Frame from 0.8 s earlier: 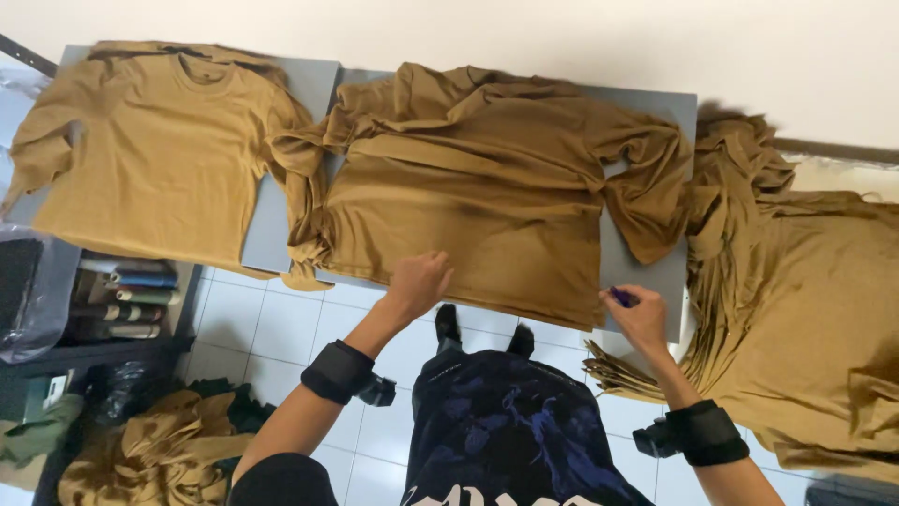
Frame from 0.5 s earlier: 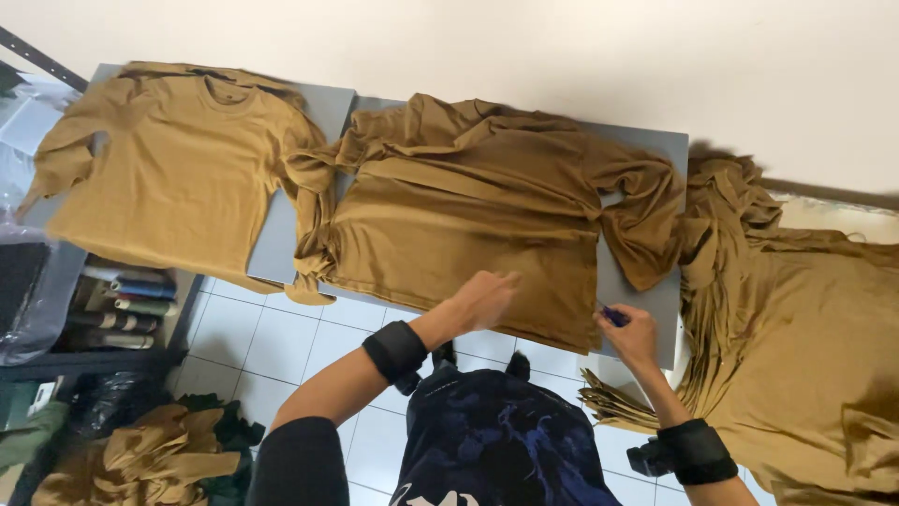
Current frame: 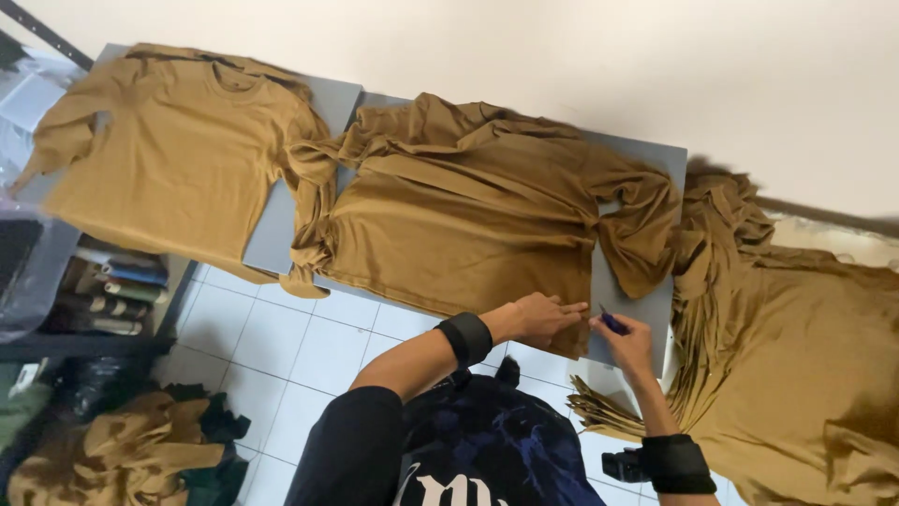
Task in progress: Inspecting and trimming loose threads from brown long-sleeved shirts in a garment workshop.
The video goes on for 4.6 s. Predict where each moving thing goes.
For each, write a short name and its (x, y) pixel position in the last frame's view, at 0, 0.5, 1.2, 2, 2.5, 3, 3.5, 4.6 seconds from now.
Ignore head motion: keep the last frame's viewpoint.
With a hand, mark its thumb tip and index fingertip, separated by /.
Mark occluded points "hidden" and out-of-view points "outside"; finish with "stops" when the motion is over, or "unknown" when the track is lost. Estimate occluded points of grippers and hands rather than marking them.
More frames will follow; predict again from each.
purple thread snips: (612, 322) (622, 319) (616, 332) (609, 338) (607, 341) (608, 342) (607, 330) (606, 331)
left hand: (550, 338)/(576, 319) (546, 339)/(559, 330) (592, 314)/(604, 307) (597, 308)/(611, 300) (603, 307)/(614, 299) (609, 305)/(616, 299) (607, 309)/(615, 300) (608, 300)/(613, 296)
right hand: (592, 321)/(596, 319) (602, 318)/(601, 321) (622, 323)/(607, 339) (605, 332)/(603, 332) (603, 336)/(602, 338) (605, 334)/(602, 343) (604, 326)/(602, 339) (611, 329)/(603, 337)

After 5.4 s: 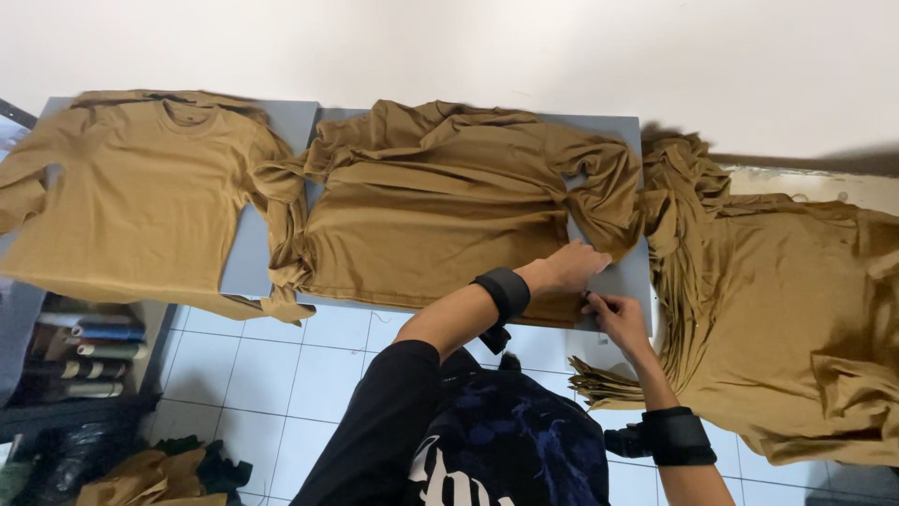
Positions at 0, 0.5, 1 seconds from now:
left hand: (589, 288)/(597, 271) (584, 273)/(590, 264) (382, 346)/(378, 336)
right hand: (590, 296)/(584, 304) (592, 298)/(586, 298) (595, 304)/(605, 298)

